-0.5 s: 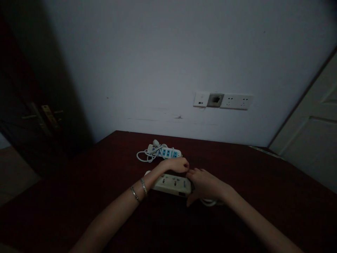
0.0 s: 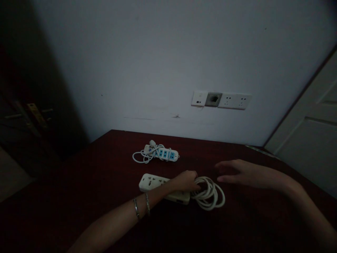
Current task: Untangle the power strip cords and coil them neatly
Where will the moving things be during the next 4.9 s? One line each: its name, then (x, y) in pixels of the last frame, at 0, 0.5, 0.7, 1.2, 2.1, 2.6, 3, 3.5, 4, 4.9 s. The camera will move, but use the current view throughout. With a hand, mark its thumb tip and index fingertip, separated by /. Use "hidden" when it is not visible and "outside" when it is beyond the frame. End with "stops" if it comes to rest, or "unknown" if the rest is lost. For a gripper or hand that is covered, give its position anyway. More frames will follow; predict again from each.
cream power strip with long cord: (163, 186) (161, 182) (160, 177) (157, 173) (159, 180) (159, 181) (158, 184) (157, 187) stops
left hand: (200, 189)/(198, 182) (198, 179)/(194, 168) (190, 157)/(186, 153) (183, 148)/(180, 145) (184, 155)/(184, 153) (184, 159)/(190, 152) (183, 161)/(189, 154) (182, 160)/(182, 159) (183, 164)/(183, 161) (184, 161)/(180, 161)
right hand: (218, 178)/(214, 170) (219, 173)/(216, 166) (213, 168)/(216, 172) (187, 163)/(194, 168) (191, 159)/(194, 154) (191, 160)/(193, 159) (191, 162)/(191, 161) (190, 162)/(191, 162) (190, 162)/(190, 163) (185, 170)/(190, 172)

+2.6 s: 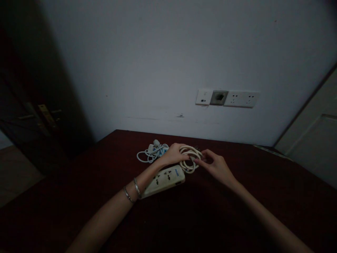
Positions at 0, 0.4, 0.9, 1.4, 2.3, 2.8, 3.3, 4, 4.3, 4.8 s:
cream power strip with long cord: (163, 181) (163, 184) (162, 187) stops
left hand: (189, 158)/(195, 151) (188, 161)/(194, 153) (187, 159)/(187, 159) (188, 163)/(187, 161) (189, 161)/(185, 160) (190, 161)/(185, 161) (191, 161)/(184, 162) (190, 160)/(187, 155) (189, 160)/(189, 155) (189, 160)/(190, 158)
right hand: (196, 160)/(199, 158) (196, 161)/(197, 160) (195, 162)/(196, 162) (195, 162)/(195, 162) (191, 170)/(195, 172) (189, 170)/(195, 172) (189, 171)/(193, 175) (190, 171)/(196, 177) (190, 172)/(196, 178) (191, 174)/(195, 179)

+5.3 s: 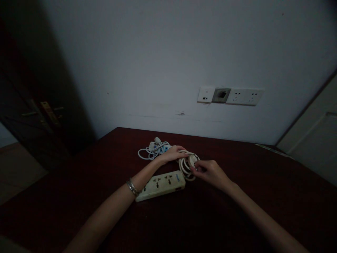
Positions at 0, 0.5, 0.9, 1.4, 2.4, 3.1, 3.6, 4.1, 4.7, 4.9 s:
cream power strip with long cord: (162, 185) (161, 185) (161, 184) (161, 184) (166, 186) (153, 182) (146, 184) (139, 181) (145, 183) (150, 178)
right hand: (193, 169)/(196, 173) (192, 170)/(197, 173) (192, 171)/(195, 174) (194, 166)/(198, 169) (208, 152)/(210, 157) (227, 142)/(229, 147) (258, 132)/(258, 137) (287, 127)/(287, 131) (258, 126)/(255, 127) (249, 130)/(247, 129)

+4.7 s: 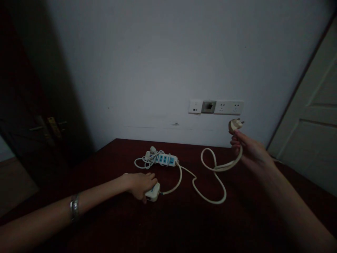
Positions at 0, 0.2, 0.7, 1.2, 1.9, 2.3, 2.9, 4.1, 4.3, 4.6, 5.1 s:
cream power strip with long cord: (140, 188) (144, 184) (143, 183) (143, 180) (142, 178) (142, 179) (142, 178) (138, 175) stops
left hand: (145, 204)/(156, 185) (148, 200)/(159, 183) (173, 168)/(172, 163) (198, 168)/(202, 157) (191, 153)/(190, 163) (201, 165)/(201, 173) (212, 181)/(206, 188) (162, 121)/(173, 127) (174, 131)/(183, 140) (181, 133)/(190, 149) (187, 138)/(201, 148)
right hand: (233, 132)/(231, 133) (227, 135)/(225, 135) (215, 135)/(217, 133) (213, 122)/(214, 118) (227, 123)/(231, 121) (239, 128)/(243, 125) (224, 120)/(230, 120) (189, 137)/(191, 145) (196, 128)/(195, 119) (186, 140)/(182, 140) (214, 125)/(214, 126)

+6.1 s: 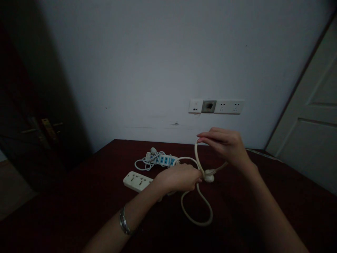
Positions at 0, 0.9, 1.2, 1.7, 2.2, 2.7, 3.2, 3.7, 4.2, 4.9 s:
cream power strip with long cord: (143, 183) (145, 185) (145, 186) (143, 185) (143, 184) (143, 186) (144, 195) (136, 198) (137, 217) (138, 196)
left hand: (200, 182)/(198, 185) (187, 159)/(187, 161) (169, 139)/(173, 148) (191, 164)/(190, 172) (191, 169)/(189, 174) (187, 163)/(205, 170) (180, 171)/(185, 188) outside (203, 187)/(233, 205) (182, 150)/(188, 133)
right hand: (201, 140)/(199, 137) (244, 113)/(245, 114) (242, 115)/(244, 116) (227, 119)/(229, 120) (218, 122)/(220, 122) (276, 114)/(282, 117) (279, 111)/(281, 113) (244, 97)/(246, 99) (226, 94)/(230, 98) (216, 115)/(217, 112)

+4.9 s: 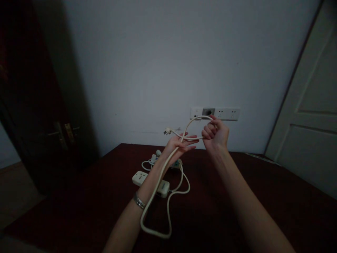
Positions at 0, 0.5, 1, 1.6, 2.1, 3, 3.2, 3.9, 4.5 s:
cream power strip with long cord: (151, 183) (153, 182) (153, 179) stops
left hand: (185, 148)/(189, 134) (182, 152)/(186, 135) (177, 161)/(190, 151) (180, 162)/(193, 154) (182, 156)/(190, 152) (178, 151)/(182, 146) (177, 151)/(182, 146) stops
right hand: (211, 120)/(212, 117) (193, 143)/(189, 137) (183, 148)/(180, 144) (187, 148)/(182, 143) (192, 143)/(186, 139) (188, 145)/(181, 140) (189, 150)/(181, 144) (189, 157)/(187, 154) (184, 158)/(188, 155)

